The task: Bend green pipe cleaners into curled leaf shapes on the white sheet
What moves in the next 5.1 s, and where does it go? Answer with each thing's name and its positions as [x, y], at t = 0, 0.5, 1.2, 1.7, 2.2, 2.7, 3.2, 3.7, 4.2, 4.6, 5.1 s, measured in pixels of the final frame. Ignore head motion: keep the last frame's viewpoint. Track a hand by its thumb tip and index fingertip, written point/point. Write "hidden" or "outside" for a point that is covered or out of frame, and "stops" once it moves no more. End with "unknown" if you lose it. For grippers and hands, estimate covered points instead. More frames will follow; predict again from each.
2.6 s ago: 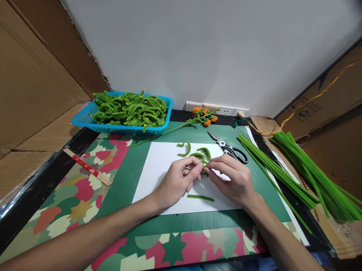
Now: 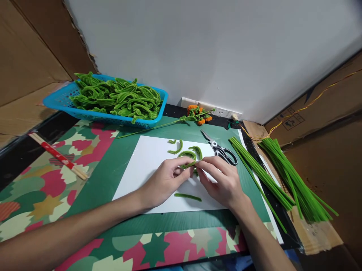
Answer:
small folded green pipe cleaner leaf: [189, 165] [192, 165] [192, 166] [193, 169] [194, 169] [196, 168] [197, 167] [195, 165] [197, 162] stops
left hand: [198, 168]/[197, 171] [196, 165]/[188, 181] [196, 163]/[188, 176] [194, 162]/[188, 177] [196, 165]/[189, 179] [197, 167]/[194, 178] [199, 170]/[197, 176] [200, 170]/[197, 175] [199, 167]/[193, 174] [198, 169]/[190, 179] [198, 170]/[192, 180]
right hand: [202, 169]/[194, 167] [200, 171]/[190, 165] [197, 174]/[193, 167] [199, 172]/[195, 169] [200, 171]/[197, 171] [201, 169]/[199, 171] [202, 168]/[200, 171] [201, 167]/[198, 170] [201, 166]/[199, 167] [203, 165]/[200, 167] [201, 169]/[200, 172]

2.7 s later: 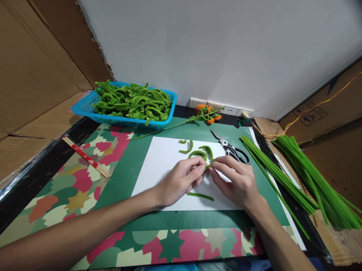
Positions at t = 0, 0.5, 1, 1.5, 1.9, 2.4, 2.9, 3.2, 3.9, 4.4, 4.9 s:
left hand: [208, 165]/[205, 176] [210, 168]/[209, 174] [211, 168]/[209, 173] [210, 165]/[204, 172] [209, 167]/[201, 177] [210, 168]/[203, 178] [209, 167]/[202, 178] [208, 167]/[201, 178] [206, 167]/[200, 180] [206, 167]/[196, 181] [207, 164]/[200, 169]

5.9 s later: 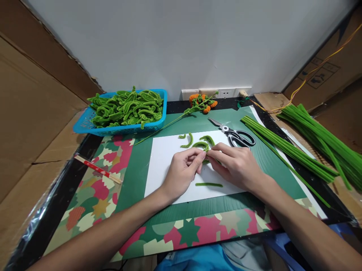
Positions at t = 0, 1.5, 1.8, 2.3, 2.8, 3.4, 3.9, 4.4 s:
left hand: [208, 153]/[207, 163] [205, 152]/[203, 153] [206, 150]/[201, 156] [208, 153]/[202, 155] [202, 155]/[204, 155] [206, 154]/[205, 157] [204, 153]/[204, 156] [200, 148]/[198, 151]
right hand: [212, 155]/[209, 157] [210, 156]/[209, 158] [212, 154]/[210, 155] [211, 157]/[207, 156] [204, 153]/[207, 159] [208, 155]/[209, 159] [203, 162]/[207, 166] [207, 164]/[203, 165]

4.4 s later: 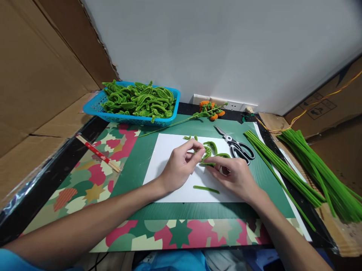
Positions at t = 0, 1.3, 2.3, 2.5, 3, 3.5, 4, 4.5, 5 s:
small folded green pipe cleaner leaf: [206, 156] [212, 159] [213, 159] [214, 160] [213, 161] [214, 160] [213, 161] [206, 155] [210, 156]
left hand: [207, 150]/[203, 154] [212, 159]/[211, 161] [208, 161]/[213, 163] [211, 161]/[212, 163] [211, 163]/[212, 163] [209, 161]/[212, 161] [216, 162]/[211, 163] [203, 168]/[207, 171] [207, 160]/[207, 162]
right hand: [209, 168]/[204, 168] [216, 161]/[214, 161] [214, 161]/[214, 162] [216, 166]/[215, 163] [213, 160]/[217, 169] [215, 160]/[216, 163] [218, 162]/[216, 167] [207, 156]/[211, 170] [213, 158]/[217, 168]

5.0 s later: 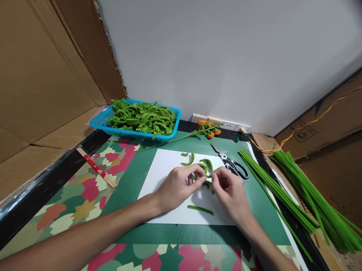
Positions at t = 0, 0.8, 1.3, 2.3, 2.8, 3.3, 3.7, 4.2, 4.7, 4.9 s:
left hand: [204, 179]/[204, 180] [208, 177]/[203, 184] [204, 182]/[203, 188] [204, 184]/[202, 189] [203, 185]/[199, 195] [205, 182]/[203, 182] [204, 181]/[204, 181] [206, 193]/[206, 193] [202, 196]/[201, 198] [203, 198]/[204, 198]
right hand: [211, 176]/[214, 187] [210, 180]/[211, 188] [210, 179]/[209, 185] [209, 183]/[209, 191] [209, 184]/[209, 192] [215, 176]/[213, 179] [217, 174]/[219, 185] [243, 159]/[246, 174] [257, 166]/[256, 168] [253, 166]/[254, 167]

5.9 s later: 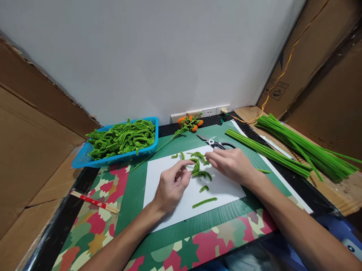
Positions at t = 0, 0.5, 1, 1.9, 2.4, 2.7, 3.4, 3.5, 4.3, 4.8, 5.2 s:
long green pipe cleaner: [229, 163] [224, 161] [207, 146] [217, 143] [213, 140] [209, 139] [201, 147] [200, 147] [197, 150] [196, 151] [197, 153]
left hand: [190, 171]/[193, 166] [192, 170]/[194, 167] [180, 160]/[182, 162] [201, 171]/[199, 179] [211, 187]/[210, 189] [210, 183]/[210, 183] [213, 189]/[211, 191] [213, 189]/[210, 192] [214, 189]/[213, 191] [215, 189]/[212, 190] [217, 195]/[212, 197]
right hand: [211, 158]/[209, 160] [205, 162]/[205, 164] [217, 146]/[218, 149] [229, 164]/[232, 159] [217, 158]/[219, 151] [216, 154]/[217, 146] [207, 164]/[210, 157] [207, 165]/[209, 158] [205, 167]/[205, 164] [204, 171]/[203, 168] [211, 159]/[214, 151]

